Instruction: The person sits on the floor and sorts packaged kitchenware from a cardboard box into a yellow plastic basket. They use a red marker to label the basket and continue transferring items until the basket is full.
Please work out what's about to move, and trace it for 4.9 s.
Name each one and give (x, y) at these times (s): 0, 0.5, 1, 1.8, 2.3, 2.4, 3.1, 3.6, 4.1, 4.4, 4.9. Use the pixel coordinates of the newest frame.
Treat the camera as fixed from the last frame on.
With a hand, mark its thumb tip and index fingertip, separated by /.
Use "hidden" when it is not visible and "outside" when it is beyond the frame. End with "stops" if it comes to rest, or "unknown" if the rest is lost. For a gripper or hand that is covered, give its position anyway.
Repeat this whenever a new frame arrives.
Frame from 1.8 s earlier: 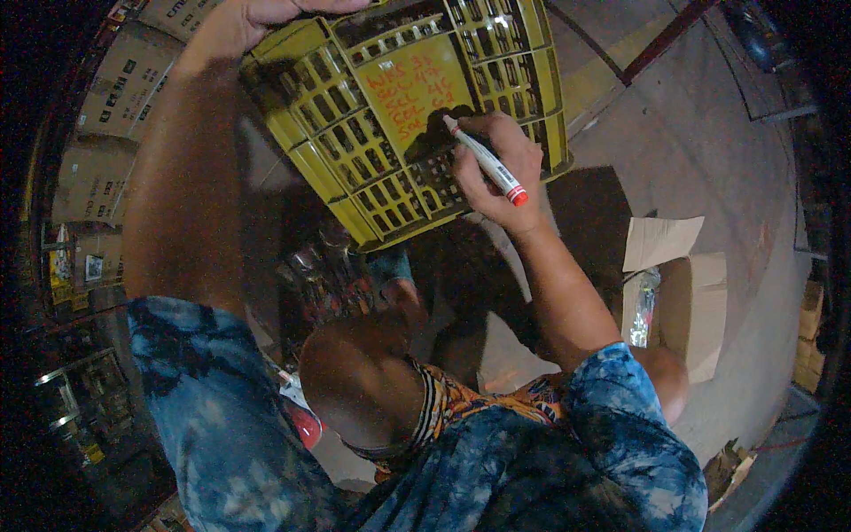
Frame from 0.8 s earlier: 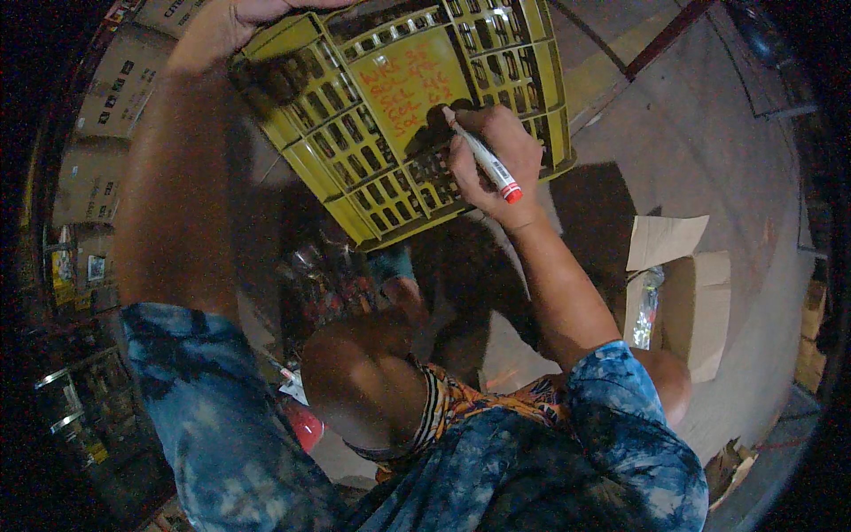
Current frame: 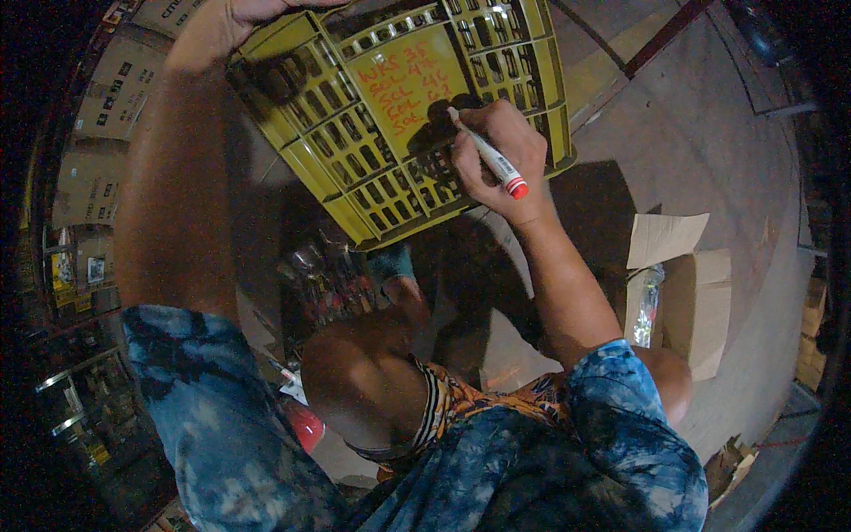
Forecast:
yellow plastic basket: (402, 106) (406, 103) (457, 121) (452, 144) stops
white and red marker: (489, 154) (621, 184) (750, 296) (636, 351) (611, 366) (597, 364) (617, 428) hidden hidden hidden hidden
red marker cap: hidden hidden hidden (509, 228) (553, 333) (547, 342) (624, 409) hidden hidden hidden hidden
left hand: (229, 68)/outside (361, 2)/(370, 16) (463, 200)/(451, 176) (498, 247)/(530, 198) (536, 332)/(627, 292) (528, 338)/(610, 290) outside/(595, 530) outside outside unknown
right hand: (464, 134)/(466, 121) (609, 160)/(607, 146) (760, 279)/(758, 268) (637, 351)/(639, 329) (599, 382)/(606, 350) (586, 386)/(590, 355) (618, 434)/(618, 426) (518, 426)/(524, 423) (648, 348)/(647, 344) (744, 251)/(742, 221) (504, 344)/(501, 310)

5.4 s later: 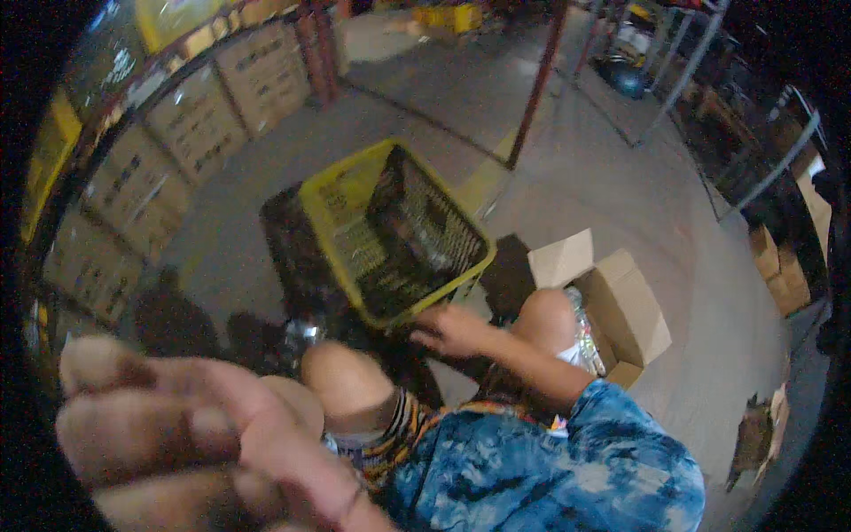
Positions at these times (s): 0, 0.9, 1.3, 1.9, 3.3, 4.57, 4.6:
yellow plastic basket: (396, 233) (396, 233) (396, 233) (396, 233) (396, 233) (392, 249) (392, 250)
left hand: outside (509, 427)/(527, 408) (393, 508)/(414, 495) outside/(487, 518) (334, 400)/(315, 401) (305, 382)/(298, 384) (302, 383)/(297, 384)
right hand: (415, 339)/(412, 323) (464, 348)/(461, 332) (597, 485)/(557, 499) outside (433, 291)/(428, 289) (433, 292)/(439, 286) (432, 292)/(438, 286)

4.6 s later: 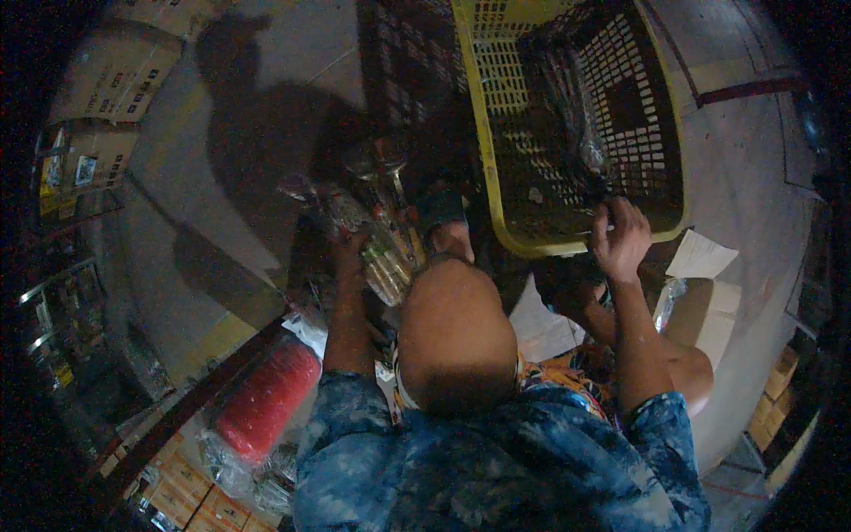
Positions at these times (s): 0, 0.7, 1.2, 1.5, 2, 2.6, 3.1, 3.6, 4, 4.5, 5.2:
yellow plastic basket: (578, 120) (573, 107) (585, 105) (591, 105) (571, 111) (569, 98) (568, 99) (570, 99) (581, 95) (579, 102) (576, 105)
wrapped wooden-handled spatulas with green band: (354, 233) (376, 62) (527, 74) (472, 110) (512, 115) (521, 104) stops
wrapped wooden-handled utensils with red labels: (390, 193) hidden hidden hidden hidden (396, 204) (400, 194) (329, 20) (549, 84) (530, 120) (535, 120)
left hand: (353, 224)/(346, 218) (345, 18)/(362, 11) (547, 94)/(523, 69) (489, 121)/(459, 105) (546, 102)/(521, 95) (400, 202)/(390, 196) (414, 208)/(399, 198) (344, 35)/(345, 29) (555, 87)/(550, 87) (547, 132)/(540, 131) (537, 174)/(530, 160)

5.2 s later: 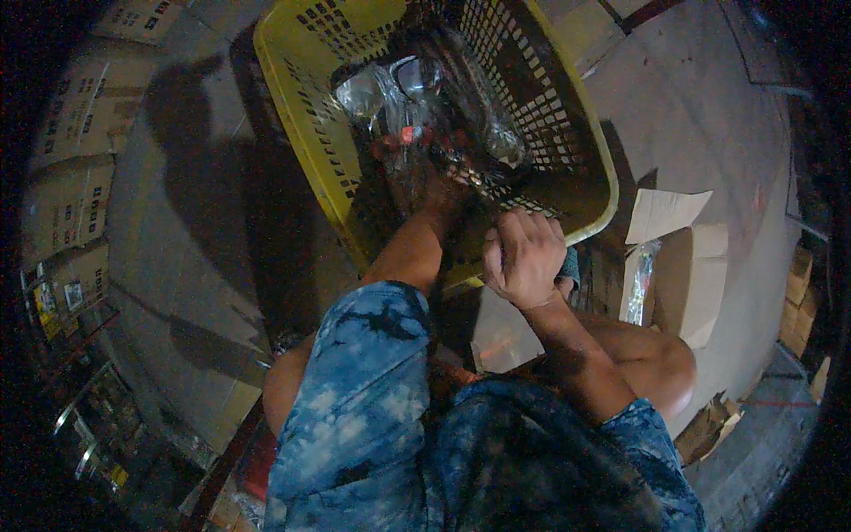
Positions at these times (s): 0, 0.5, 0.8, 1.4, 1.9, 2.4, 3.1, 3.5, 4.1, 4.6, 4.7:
yellow plastic basket: (436, 130) (440, 124) (479, 87) (498, 49) (503, 49) (501, 55) (461, 76) (445, 87) (440, 108) (448, 101) (457, 96)
wrapped wooden-handled utensils with red labels: (432, 133) (416, 115) (416, 115) (416, 115) (416, 115) (416, 115) (416, 115) hidden hidden hidden hidden
bundle of utensils in grey-white sleeves: hidden hidden hidden (313, 368) (322, 354) (314, 359) (115, 346) (417, 33) (454, 97) (462, 99) (462, 99)
left hand: (464, 178)/(453, 165) (450, 170)/(442, 149) (361, 197)/(352, 133) (349, 361)/(317, 375) (352, 343)/(340, 352) (343, 348)/(341, 347) (142, 303)/(139, 260) (447, 30)/(414, 30) (477, 112)/(455, 103) (462, 125)/(448, 123) (458, 91)/(442, 84)
right hand: (488, 237)/(502, 234) (492, 233)/(506, 229) (509, 197)/(520, 179) (529, 155)/(550, 140) (533, 161)/(547, 138) (527, 162)/(543, 142) (498, 182)/(511, 166) (499, 195)/(511, 191) (492, 216)/(505, 211) (500, 207)/(512, 202) (502, 203)/(515, 189)

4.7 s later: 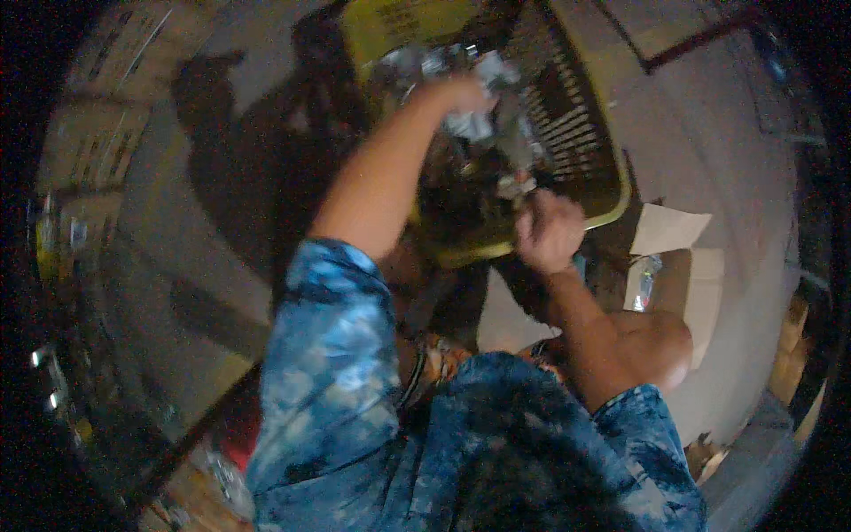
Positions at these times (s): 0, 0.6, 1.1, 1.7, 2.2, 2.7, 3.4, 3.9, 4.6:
yellow plastic basket: (485, 117) (532, 79) (540, 78) (541, 82) (510, 91) (485, 102) (431, 98) (493, 134) (485, 135)
bundle of ladles in grey-white sleeves: hidden (316, 340) (334, 336) (334, 331) (223, 237) (454, 56) (421, 109) (437, 120) (437, 120)
left hand: (492, 110)/(477, 103) (327, 333)/(307, 338) (346, 340)/(329, 338) (348, 316)/(334, 316) (242, 225)/(231, 223) (482, 62)/(452, 58) (432, 111)/(401, 106) (522, 198)/(524, 173) (486, 188)/(488, 162)
right hand: (522, 209)/(534, 200) (544, 174)/(558, 161) (555, 172)/(575, 156) (551, 179)/(567, 163) (534, 186)/(543, 180) (522, 197)/(533, 188) (555, 233)/(563, 219) (637, 349)/(635, 347) (567, 368)/(576, 364)

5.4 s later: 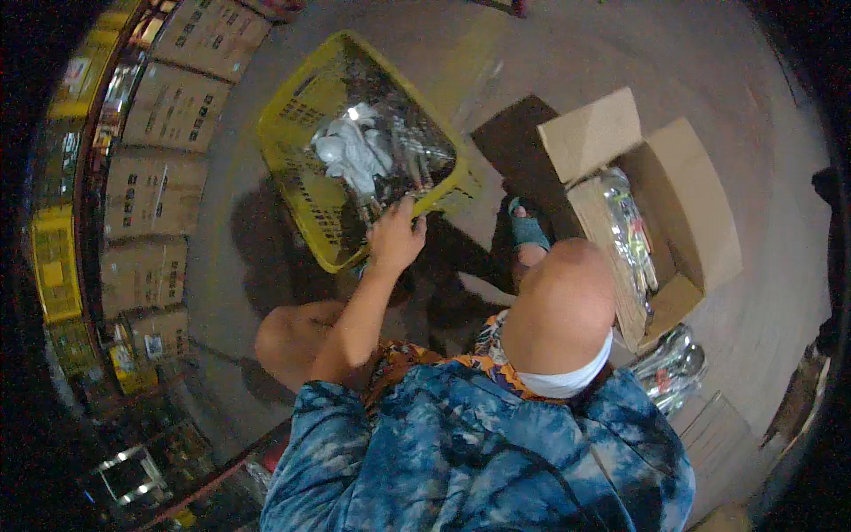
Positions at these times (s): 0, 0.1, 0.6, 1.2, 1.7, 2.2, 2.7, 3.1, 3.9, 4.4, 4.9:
yellow plastic basket: (362, 153) (359, 151) (356, 148) (360, 159) (361, 175) (366, 176) (368, 179) (369, 180) (367, 174) (367, 162) (360, 153)
bundle of dark steel ladles: (606, 246) (616, 229) (678, 89) (416, 129) (383, 154) hidden hidden hidden hidden hidden hidden
open cardboard box: (641, 213) (641, 213) (641, 213) (641, 213) (641, 213) (644, 224) (643, 242) (637, 245) (627, 231) stops
wrapped ladles with yellow-green band: (628, 233) (628, 233) (628, 233) (628, 233) (628, 233) (628, 233) (628, 233) (628, 233) (629, 230) (701, 160) (350, 112)
left hand: (422, 220)/(406, 202) (425, 218)/(413, 206) (420, 234)/(408, 220) (429, 251)/(417, 235) (415, 255)/(403, 251) (406, 245)/(386, 232) (398, 242)/(377, 226) (396, 241)/(378, 230) (394, 247)/(373, 238) (421, 236)/(402, 230) (436, 252)/(419, 227)
right hand: (569, 331)/(570, 330) (574, 340)/(576, 338) (672, 77)/(675, 74) (413, 142)/(419, 133) (492, 81)/(485, 47) (622, 285)/(629, 287) (615, 339)/(619, 330) (561, 304)/(565, 298) (626, 276)/(654, 260) (677, 246)/(688, 222) (359, 154)/(384, 146)

